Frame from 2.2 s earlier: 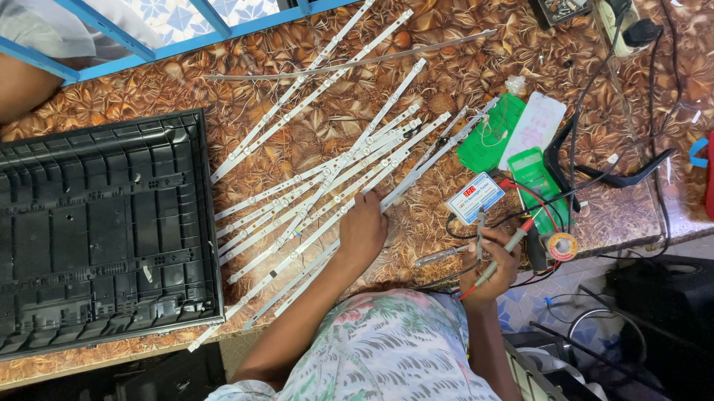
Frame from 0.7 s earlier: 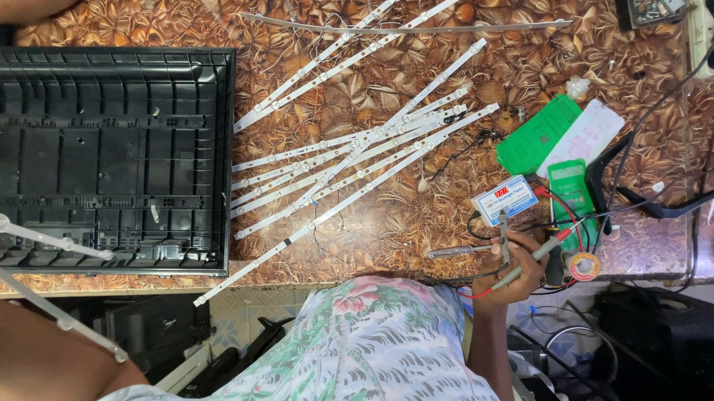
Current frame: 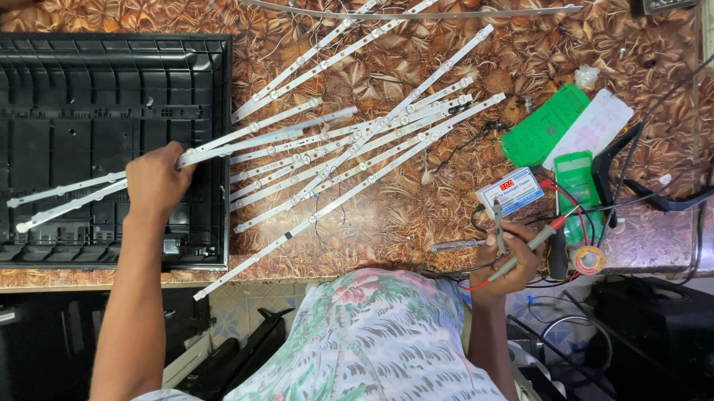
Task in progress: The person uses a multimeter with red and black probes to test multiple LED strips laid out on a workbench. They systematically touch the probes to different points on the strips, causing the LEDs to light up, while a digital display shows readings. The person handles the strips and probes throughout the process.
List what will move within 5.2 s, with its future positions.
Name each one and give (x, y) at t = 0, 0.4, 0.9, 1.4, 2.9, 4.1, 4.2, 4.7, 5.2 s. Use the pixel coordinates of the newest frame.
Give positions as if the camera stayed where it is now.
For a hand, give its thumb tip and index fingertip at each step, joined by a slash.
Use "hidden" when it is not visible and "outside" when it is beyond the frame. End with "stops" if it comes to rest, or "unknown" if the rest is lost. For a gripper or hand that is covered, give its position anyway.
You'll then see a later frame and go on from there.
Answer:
bunch of white LED strips: (184, 159) (175, 168) (178, 163) (181, 157) (160, 153) stops
red-tipped test probe: (529, 248) (516, 245) (517, 247) (526, 252) (499, 240) (524, 243) (522, 242) (518, 240) (515, 239)
black-tipped test probe: (499, 227) (488, 224) (486, 227) (495, 232) (465, 221) (485, 225) (482, 225) (480, 225) (477, 223)
white LED strip with black tape: (351, 193) (351, 193) (351, 193) (351, 193) (359, 216) (334, 230) stops
white LED strip with blue mark: (346, 175) (346, 175) (346, 175) (346, 175) (377, 163) (365, 190) stops
white LED strip: (374, 130) (374, 130) (374, 130) (374, 130) (374, 130) (374, 130) (379, 114) (382, 105) (366, 103)
left hand: (193, 161)/(176, 166) (203, 169)/(180, 165) (275, 158)/(260, 119) (264, 134)/(266, 124) (351, 219)/(354, 192) (336, 218)/(345, 206) (326, 212)/(337, 199) (294, 155)/(295, 152) (339, 175)/(336, 156)
right hand: (497, 241)/(507, 237) (483, 235)/(497, 235) (483, 237)/(497, 237) (491, 242)/(504, 241) (470, 234)/(482, 230) (483, 240)/(504, 234) (482, 240)/(503, 233) (476, 239)/(497, 233) (483, 234)/(496, 232)

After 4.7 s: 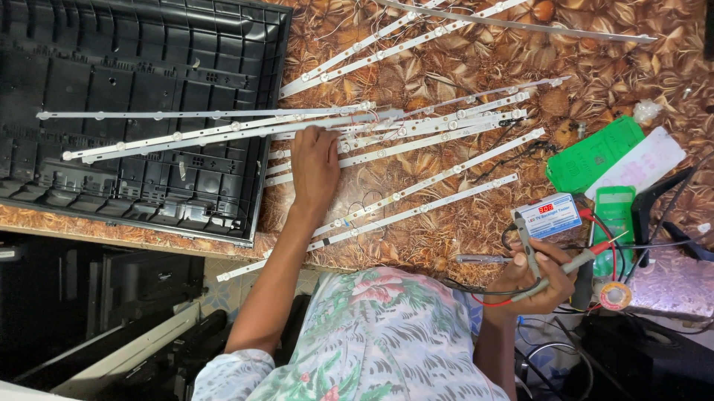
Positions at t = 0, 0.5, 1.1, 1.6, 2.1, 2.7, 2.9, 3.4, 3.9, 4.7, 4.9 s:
red-tipped test probe: (567, 267) (567, 266) (563, 261) (556, 264) (571, 264) (561, 259) (565, 262) (572, 265) (570, 267) (432, 250) (373, 241)
black-tipped test probe: (527, 245) (527, 243) (523, 242) (520, 244) (530, 243) (522, 241) (526, 242) (534, 246) (530, 243) (399, 237) (343, 226)
white LED strip: (441, 106) (426, 101) stops
white LED strip: (393, 150) (397, 148) (386, 170) (389, 169) (388, 181) (382, 187) (381, 186) (380, 188) (393, 182) stops
left hand: (336, 142)/(339, 139) (380, 169)/(381, 150) (401, 203)/(395, 178) (398, 176)/(401, 157) (396, 184)/(415, 169) (399, 184)/(421, 165) (411, 179)/(425, 164) (408, 188)/(428, 163) (419, 188)/(440, 173) (390, 248)/(393, 230) (342, 239)/(340, 221)
right hand: (522, 259)/(542, 256) (533, 255)/(547, 256) (527, 252)/(541, 253) (519, 255)/(534, 251) (534, 258)/(545, 253) (524, 251)/(541, 251) (521, 252)/(542, 250) (528, 255)/(549, 254) (523, 258)/(546, 256) (395, 253)/(404, 251) (346, 244)/(346, 242)

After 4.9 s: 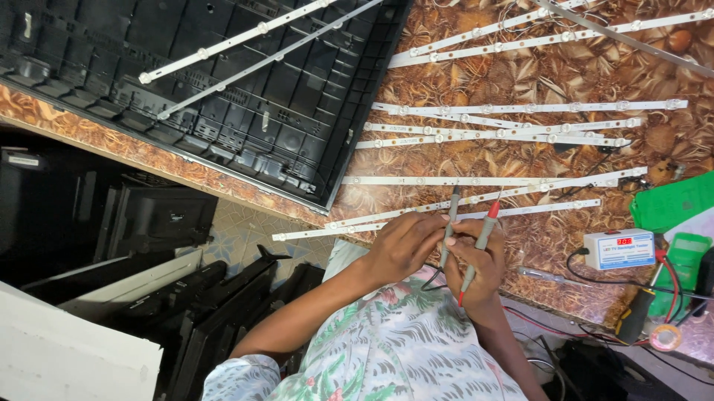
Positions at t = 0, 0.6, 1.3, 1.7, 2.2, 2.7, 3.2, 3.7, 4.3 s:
red-tipped test probe: (480, 247) (444, 231) (459, 197) (452, 211) (446, 213) stops
black-tipped test probe: (450, 225) (368, 225) (382, 230) (383, 214) (377, 212) (380, 211) (384, 208) stops
left hand: (443, 236)/(450, 219) (378, 223)/(381, 211) (389, 228)/(392, 219) (390, 210)/(394, 200) (382, 204)/(390, 199) (387, 204)/(394, 197) (393, 200)/(399, 194) stops
right hand: (445, 242)/(451, 241) (440, 255)/(427, 219) (450, 194)/(446, 186) (443, 205)/(442, 200) (437, 206)/(437, 202) (433, 209)/(434, 205) stops

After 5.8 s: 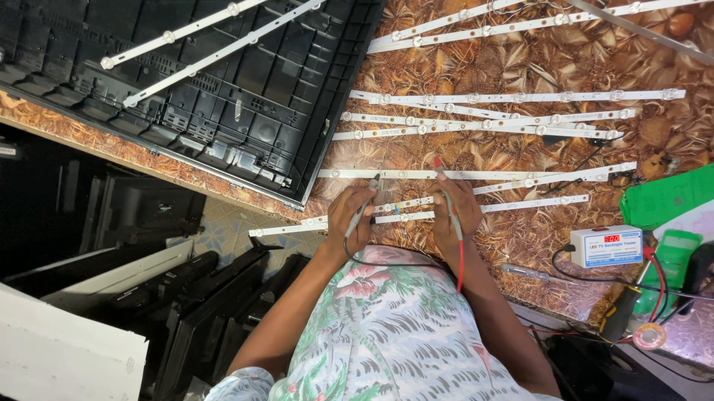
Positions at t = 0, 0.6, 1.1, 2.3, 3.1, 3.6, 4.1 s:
red-tipped test probe: (448, 200) (487, 122) (488, 135) (457, 151) (534, 167) (496, 165) (499, 158)
black-tipped test probe: (360, 208) (362, 207) (367, 203) (367, 199) (372, 200) (406, 193) (411, 188)
white LED strip: (484, 125) (483, 134) (482, 142) (472, 155) (474, 152) stops
left hand: (369, 206)/(377, 191) (369, 211)/(378, 189) (374, 206)/(383, 186) (371, 201)/(381, 183) (377, 201)/(387, 183) (414, 193)/(427, 175) (419, 188)/(433, 172)
right hand: (439, 194)/(435, 178) (466, 136)/(465, 126) (471, 143)/(466, 135) (452, 157)/(441, 155) (495, 166)/(505, 156) (490, 162)/(490, 138) (490, 144)/(481, 144)

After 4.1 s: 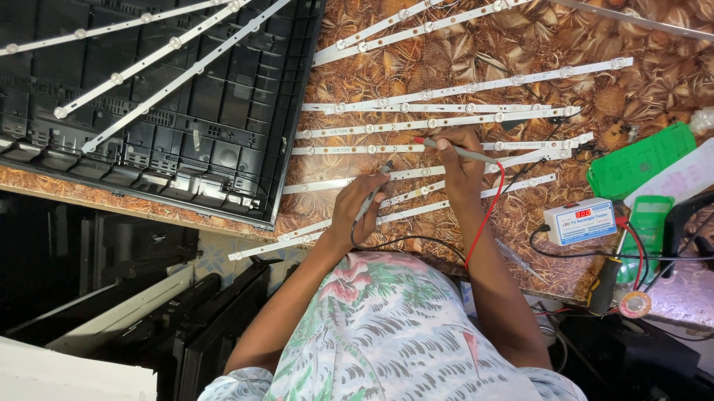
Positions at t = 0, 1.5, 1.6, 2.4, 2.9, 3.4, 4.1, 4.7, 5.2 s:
black-tipped test probe: (371, 194) (377, 187) (376, 187) (382, 190) (383, 189) (383, 190) (384, 188) (391, 190) (397, 190)
left hand: (379, 192)/(391, 175) (384, 188)/(394, 171) (385, 188)/(394, 171) (392, 193)/(399, 174) (390, 193)/(398, 176) (391, 193)/(399, 176) (392, 193)/(400, 175) (403, 193)/(410, 174) (407, 194)/(415, 175)
right hand: (444, 139)/(437, 139) (428, 143)/(426, 150) (428, 143)/(425, 150) (426, 144)/(424, 150) (427, 143)/(423, 150) (427, 143)/(423, 148) (428, 141)/(427, 150) (442, 138)/(439, 150) (449, 136)/(446, 148)

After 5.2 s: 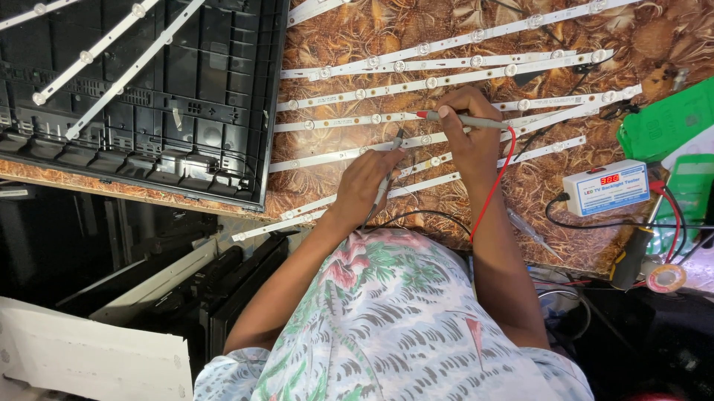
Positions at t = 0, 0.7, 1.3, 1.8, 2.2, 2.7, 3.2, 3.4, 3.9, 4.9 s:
red-tipped test probe: (461, 119) (475, 116) (471, 118) (470, 119) (470, 119) (469, 118) (469, 119) (469, 118) (469, 117) (478, 117)

